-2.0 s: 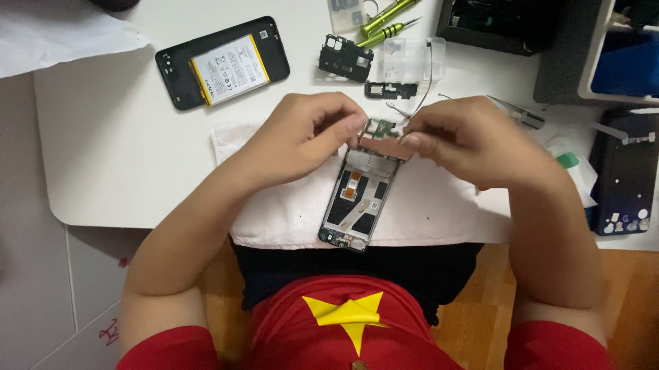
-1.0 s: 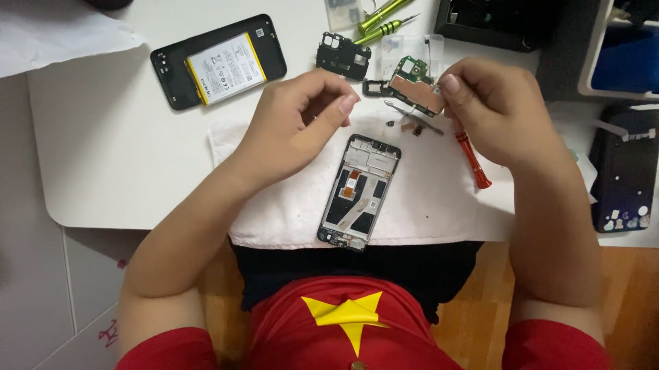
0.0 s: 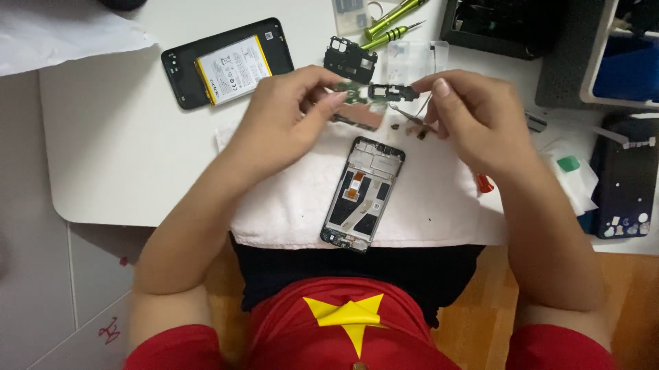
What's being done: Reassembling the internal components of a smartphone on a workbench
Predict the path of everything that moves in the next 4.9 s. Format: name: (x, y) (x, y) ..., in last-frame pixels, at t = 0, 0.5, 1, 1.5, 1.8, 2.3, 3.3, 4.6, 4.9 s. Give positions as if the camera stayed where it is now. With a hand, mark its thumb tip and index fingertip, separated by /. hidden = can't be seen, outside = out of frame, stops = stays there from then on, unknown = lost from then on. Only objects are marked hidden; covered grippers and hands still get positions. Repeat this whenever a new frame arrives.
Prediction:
green motherboard with copper foil: (356, 107) (321, 145) (317, 133) (313, 121) (313, 121) (313, 121) (313, 121) hidden hidden
phone screen and frame assembly: (362, 194) (362, 194) (363, 195) (362, 195) (361, 195) (365, 204) (376, 200) (345, 83) (346, 87)
left hand: (341, 98)/(351, 92) (324, 118)/(317, 129) (358, 182)/(359, 180) (362, 181)/(357, 178) (367, 180)/(361, 179) (365, 187)/(365, 183) (386, 163)/(387, 152) (311, 94)/(371, 71) (323, 117)/(365, 67)
right hand: (437, 83)/(415, 90) (395, 162)/(395, 147) (404, 159)/(400, 151) (405, 161)/(395, 146) (403, 158)/(395, 148) (391, 167)/(393, 143) (397, 148)/(389, 149) (382, 169)/(381, 161) (372, 174)/(382, 159)

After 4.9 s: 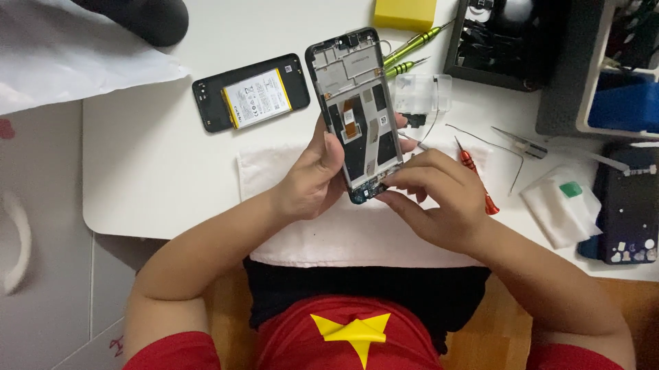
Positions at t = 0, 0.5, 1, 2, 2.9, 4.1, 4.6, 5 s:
phone screen and frame assembly: (355, 116) (358, 120) (362, 121) (366, 115) (365, 118) (358, 120) (356, 116) (374, 131)
left hand: (334, 141)/(372, 97) (340, 149)/(371, 99) (344, 152)/(377, 102) (343, 126)/(378, 91) (328, 109)/(383, 95) (320, 126)/(383, 101) (326, 143)/(370, 92) (352, 172)/(389, 122)
right hand: (378, 194)/(388, 179) (380, 198)/(392, 186) (380, 198)/(393, 187) (389, 189)/(391, 175) (387, 201)/(392, 177) (391, 196)/(409, 180) (402, 179)/(399, 170) (400, 166)/(395, 177)

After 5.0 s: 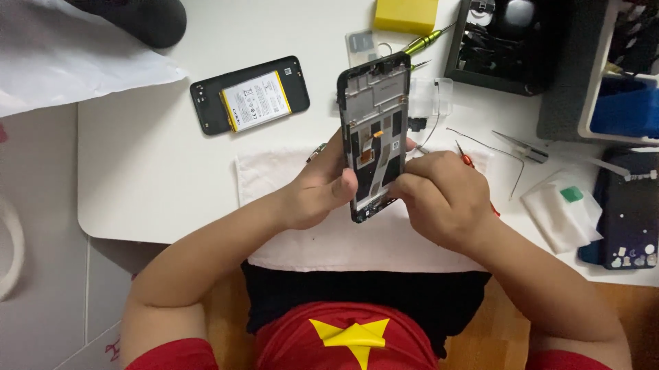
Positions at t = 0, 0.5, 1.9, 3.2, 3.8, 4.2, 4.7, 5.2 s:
phone screen and frame assembly: (374, 137) (375, 137) (406, 168) (393, 182) (396, 184) (398, 185) (399, 191) (394, 209)
left hand: (352, 179)/(389, 127) (355, 170)/(388, 122) (400, 224)/(419, 144) (400, 216)/(413, 155) (401, 221)/(415, 156) (403, 225)/(418, 159) (407, 234)/(416, 174) (384, 238)/(415, 210)
right hand: (399, 171)/(395, 183) (414, 166)/(399, 184) (429, 183)/(444, 124) (403, 205)/(413, 133) (409, 202)/(417, 139) (412, 195)/(418, 141) (413, 206)/(421, 156) (406, 231)/(414, 187)

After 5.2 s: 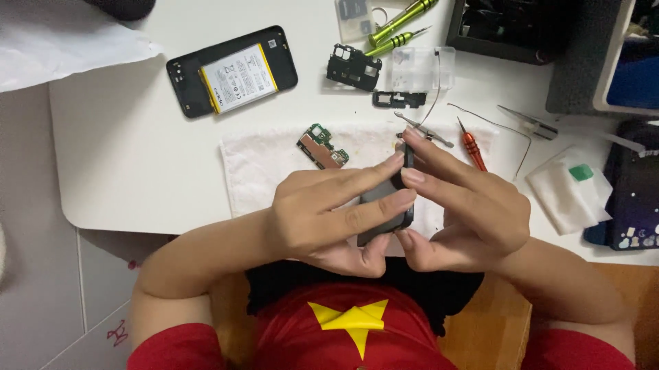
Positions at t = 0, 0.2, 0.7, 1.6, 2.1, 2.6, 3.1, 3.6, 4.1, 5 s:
phone screen and frame assembly: (388, 195) (391, 197) (381, 215) (369, 249) (366, 251) (365, 253) (362, 251) (394, 256) (388, 216) (368, 189)
left hand: (377, 227)/(410, 197) (380, 236)/(409, 200) (376, 257)/(380, 247) (351, 320)/(360, 308) (355, 328)/(346, 290) (359, 325)/(339, 337) (360, 309)/(340, 319) (393, 321)/(380, 229) (395, 263)/(376, 224) (383, 235)/(354, 149)
right hand: (401, 219)/(409, 172) (402, 222)/(410, 176) (391, 250)/(392, 208) (374, 295)/(384, 260) (367, 307)/(383, 274) (371, 306)/(384, 274) (356, 302)/(392, 258) (447, 295)/(441, 220) (432, 219)/(408, 170) (363, 277)/(374, 178)

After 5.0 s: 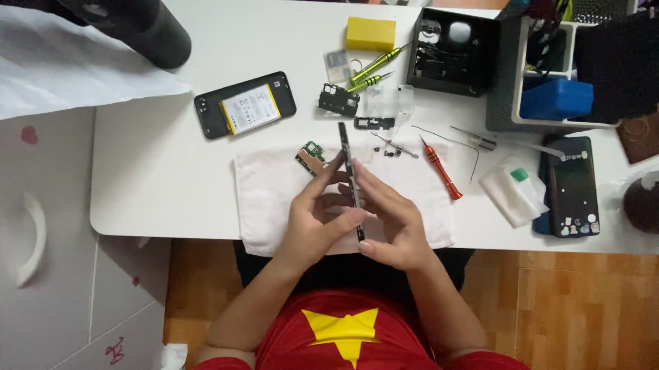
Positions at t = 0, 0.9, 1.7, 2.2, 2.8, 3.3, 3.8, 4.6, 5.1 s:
phone screen and frame assembly: (352, 182) (354, 188) (354, 188) (353, 182) (355, 209) (363, 204) (380, 194) stops
orange screwdriver: (440, 169) (440, 169) (440, 169) (440, 169) (437, 164) (463, 167) (469, 178) stops
left hand: (365, 215)/(340, 156) (363, 235)/(352, 168) (360, 244)/(360, 188) (352, 236)/(359, 200) (342, 213)/(340, 191) (355, 233)/(350, 197) (372, 225)/(374, 191) (367, 230)/(373, 189) (361, 131)/(359, 100)
right hand: (351, 250)/(356, 174) (351, 250)/(358, 184) (350, 250)/(356, 194) (346, 242)/(360, 189) (435, 172)/(441, 157) (460, 167)/(471, 162) (480, 178)/(485, 171) (448, 153)/(451, 144) (445, 157)/(441, 145)

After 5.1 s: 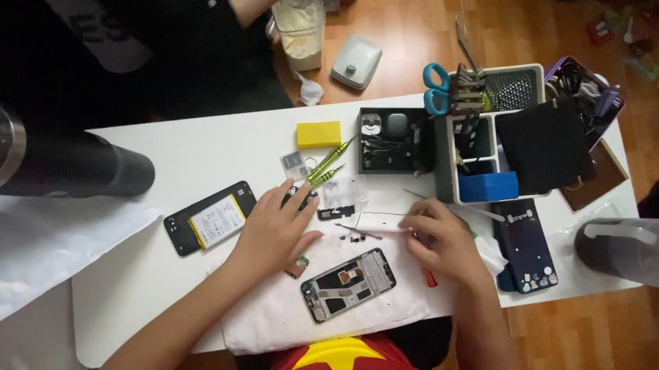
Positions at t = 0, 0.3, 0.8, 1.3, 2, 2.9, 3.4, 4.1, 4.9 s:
phone screen and frame assembly: (348, 286) (348, 286) (348, 286) (369, 279) (358, 277) (349, 290) (347, 293) (345, 292) (359, 286)
white wipe packet with green sticker: (492, 257) (492, 257) (482, 254) (472, 251) (478, 238) (476, 262) stops
left hand: (323, 231)/(317, 201) (322, 184)/(325, 172) (322, 187)/(331, 179) (385, 305)/(391, 279) (355, 304)/(358, 277) (306, 207)/(305, 205) (310, 212)/(308, 211) (309, 231)/(303, 224) (373, 319)/(364, 301)
right hand: (405, 238)/(399, 226) (414, 221)/(401, 201) (468, 221)/(462, 217) (467, 259)/(471, 256) (477, 240)/(502, 225) (389, 299)/(382, 296) (389, 293)/(383, 288) (368, 304)/(360, 299) (376, 305)/(372, 300)

